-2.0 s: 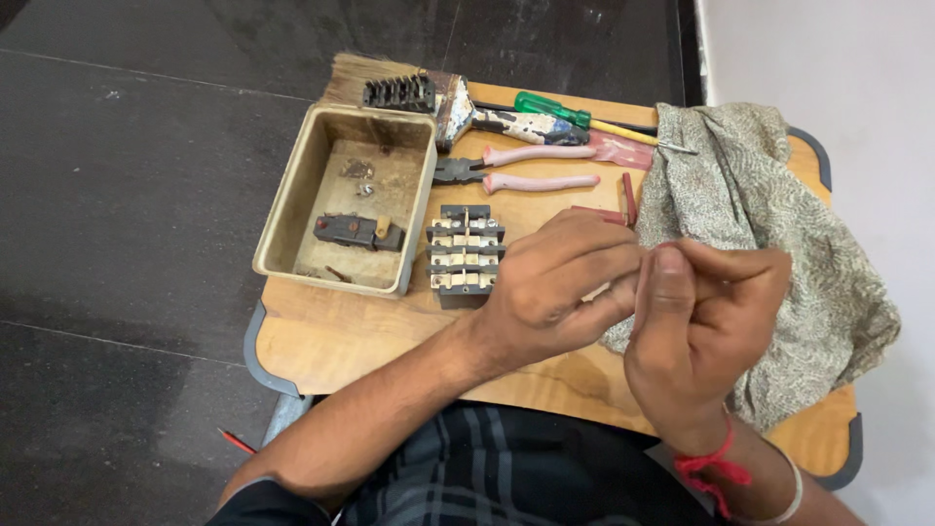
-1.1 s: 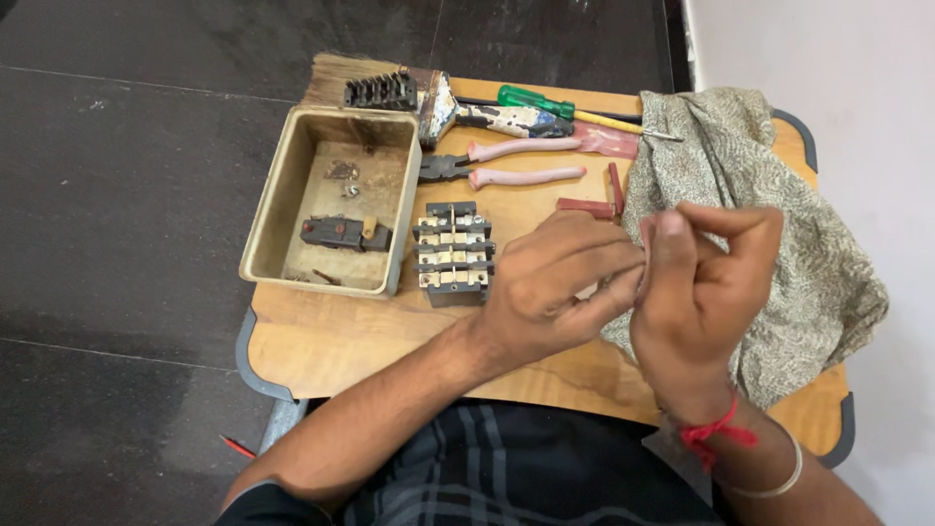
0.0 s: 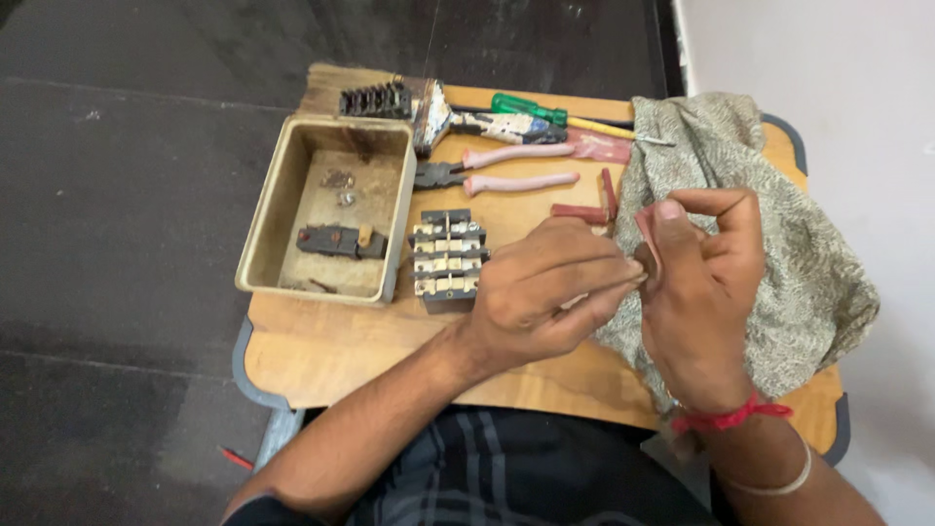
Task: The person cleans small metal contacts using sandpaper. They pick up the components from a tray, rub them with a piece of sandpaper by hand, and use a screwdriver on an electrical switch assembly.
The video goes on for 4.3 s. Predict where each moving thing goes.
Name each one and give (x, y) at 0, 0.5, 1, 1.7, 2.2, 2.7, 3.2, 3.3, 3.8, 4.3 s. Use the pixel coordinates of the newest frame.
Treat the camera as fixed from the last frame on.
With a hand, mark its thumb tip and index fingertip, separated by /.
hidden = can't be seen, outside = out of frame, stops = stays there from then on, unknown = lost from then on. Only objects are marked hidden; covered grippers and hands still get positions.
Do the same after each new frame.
reddish sandpaper piece: (649, 241) (632, 254) (637, 269) (626, 240) (623, 240) (622, 249) (629, 242) (626, 250) (629, 246) (688, 254)
small metal contact: (643, 273) (636, 266) (629, 260) hidden hidden hidden hidden hidden hidden (643, 265)
left hand: (627, 289)/(631, 264) (629, 296)/(623, 279) (620, 273)/(618, 256) (621, 280)/(615, 262) (623, 284)/(616, 266) (619, 272)/(616, 252) (624, 280)/(625, 262) (615, 270)/(617, 250) (621, 281)/(620, 265) (627, 283)/(630, 260)
right hand: (669, 203)/(681, 198) (659, 232)/(683, 223) (661, 250)/(686, 244) (647, 227)/(673, 225) (648, 221)/(667, 207) (644, 233)/(661, 223) (654, 225)/(671, 215) (644, 232)/(665, 222) (649, 228)/(672, 227) (721, 223)/(702, 223)

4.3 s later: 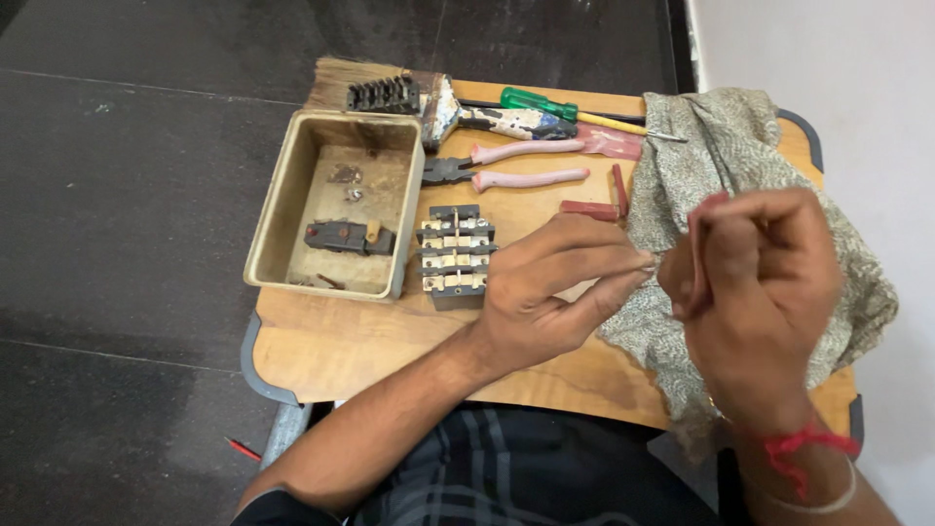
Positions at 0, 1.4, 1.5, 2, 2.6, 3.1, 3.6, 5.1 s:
reddish sandpaper piece: (700, 251) (655, 255) (644, 278) (646, 276) (698, 256) (660, 268) (636, 248) (667, 206)
small metal contact: (654, 263) (649, 265) (641, 261) (641, 263) (653, 273) (656, 275) hidden (624, 214)
left hand: (638, 281)/(640, 258) (636, 286)/(637, 266) (634, 276)/(635, 256) (633, 278)/(631, 261) (636, 286)/(642, 267) (648, 294)/(645, 276) (642, 278)/(637, 256) (612, 235)/(617, 220)
right hand: (734, 220)/(714, 220) (673, 235)/(695, 245) (665, 241)/(682, 254) (663, 245)/(680, 249) (717, 223)/(734, 225) (686, 237)/(704, 244) (676, 234)/(679, 224) (674, 215)/(692, 189)

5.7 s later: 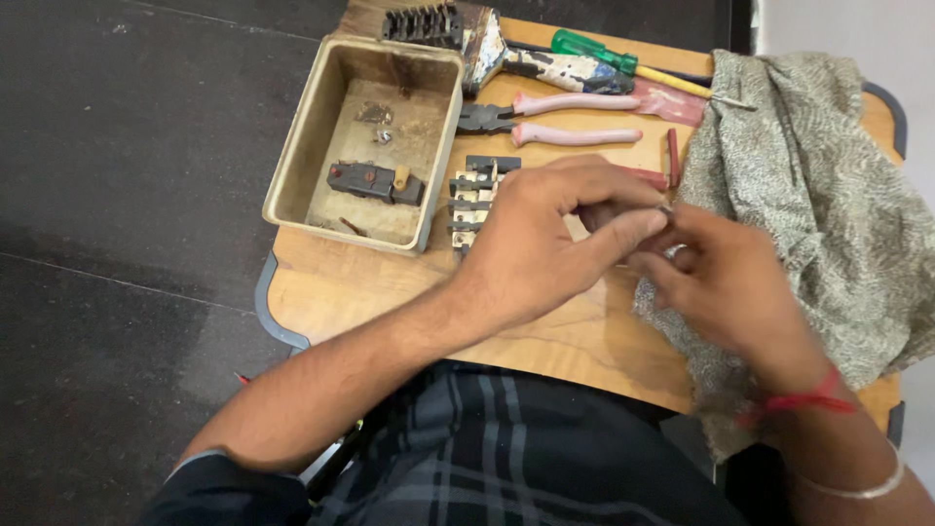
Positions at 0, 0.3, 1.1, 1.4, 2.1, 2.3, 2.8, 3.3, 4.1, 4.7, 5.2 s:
reddish sandpaper piece: hidden hidden (607, 223) (602, 242) (588, 248) (588, 250) (608, 243) (601, 241) (594, 259) (602, 237) (602, 235)
small metal contact: (666, 210) (633, 232) hidden hidden hidden hidden (606, 282) (644, 266) hidden hidden hidden
left hand: (650, 227)/(656, 212) (617, 251)/(626, 228) (594, 332)/(607, 308) (583, 319)/(598, 291) (562, 340)/(580, 313) (557, 335)/(578, 301) (587, 315)/(595, 281) (604, 331)/(605, 280) (614, 375)/(593, 268) (612, 383)/(591, 276) (610, 388)/(594, 266)
right hand: (635, 263)/(642, 244) (635, 262)/(641, 222) (618, 254)/(623, 232) (630, 246)/(648, 215) (606, 289)/(598, 257) (636, 305)/(611, 270) (633, 313)/(624, 274) (659, 266)/(645, 263) (607, 263)/(597, 240) (601, 256)/(598, 247) (624, 282)/(600, 261)

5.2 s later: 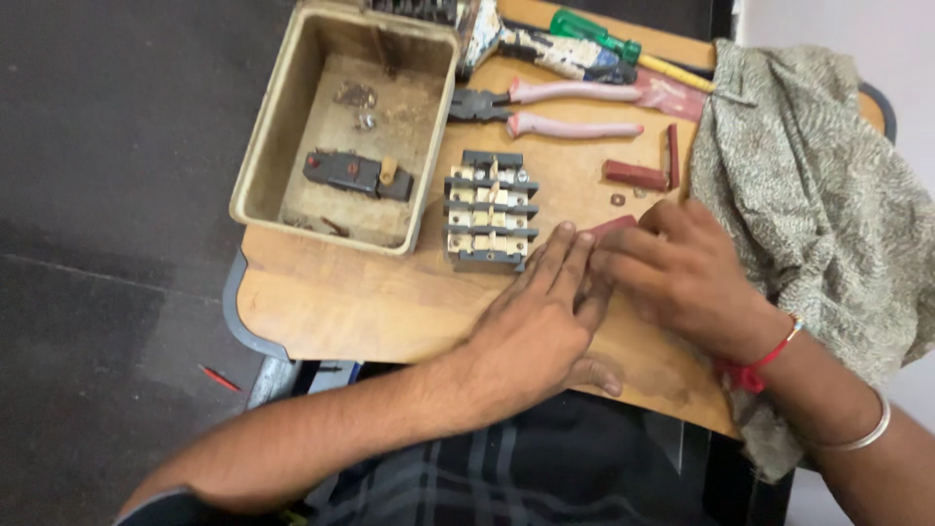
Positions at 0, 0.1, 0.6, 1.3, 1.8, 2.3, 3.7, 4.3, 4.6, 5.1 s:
reddish sandpaper piece: (608, 234) (614, 251) (600, 246) (599, 250) (598, 246) (598, 257) (602, 252) (604, 265) stops
right hand: (629, 285)/(606, 262) (640, 243)/(629, 221) (614, 270)/(615, 248) (622, 271)/(619, 254) (627, 271)/(618, 254) (617, 264)/(613, 239) (630, 284)/(615, 263) (606, 260)/(600, 237) (627, 273)/(617, 254) (602, 255)/(601, 234)

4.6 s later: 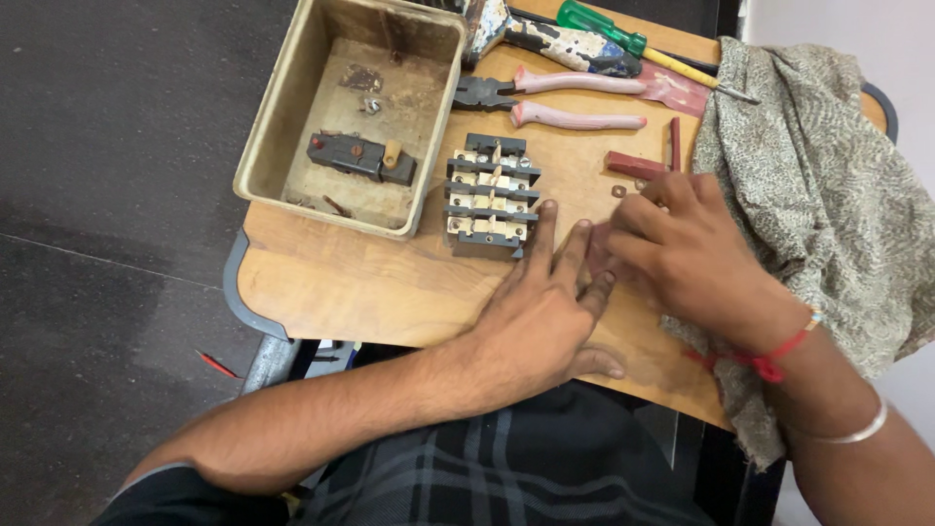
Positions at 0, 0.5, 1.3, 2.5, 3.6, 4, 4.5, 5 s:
reddish sandpaper piece: (600, 248) (602, 255) (617, 250) (612, 249) (602, 258) (615, 252) (620, 252) (621, 257)
left hand: (620, 379)/(603, 271) (615, 375)/(601, 270) (619, 389)/(602, 286) (609, 402)/(600, 270) (606, 410)/(595, 261) (611, 408)/(603, 270) (608, 410)/(603, 271) (611, 418)/(602, 274)
right hand: (626, 264)/(617, 244) (602, 245)/(601, 224) (727, 211)/(701, 221) (628, 255)/(621, 225) (623, 261)/(595, 255) (638, 248)/(624, 221) (630, 233)/(617, 226) (618, 272)/(625, 241)

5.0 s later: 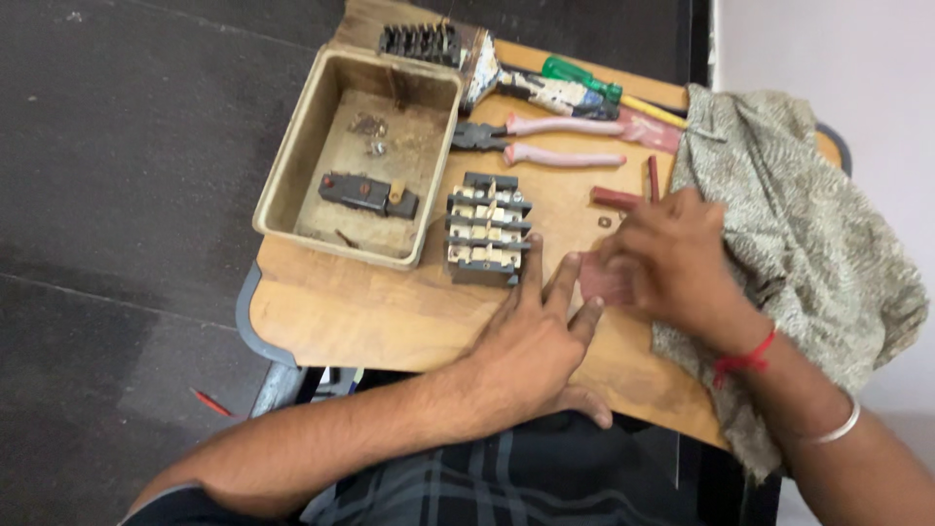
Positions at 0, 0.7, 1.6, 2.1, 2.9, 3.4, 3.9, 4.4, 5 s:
small metal contact: hidden hidden hidden hidden hidden hidden (739, 225) (677, 237) (640, 249)
right hand: (605, 293)/(609, 264) (606, 278)/(614, 262) (606, 285)/(599, 264) (615, 294)/(613, 278) (597, 283)/(590, 266) (712, 224)/(694, 228) (754, 220)/(738, 232) (705, 247)/(692, 236) (655, 251)/(654, 228)

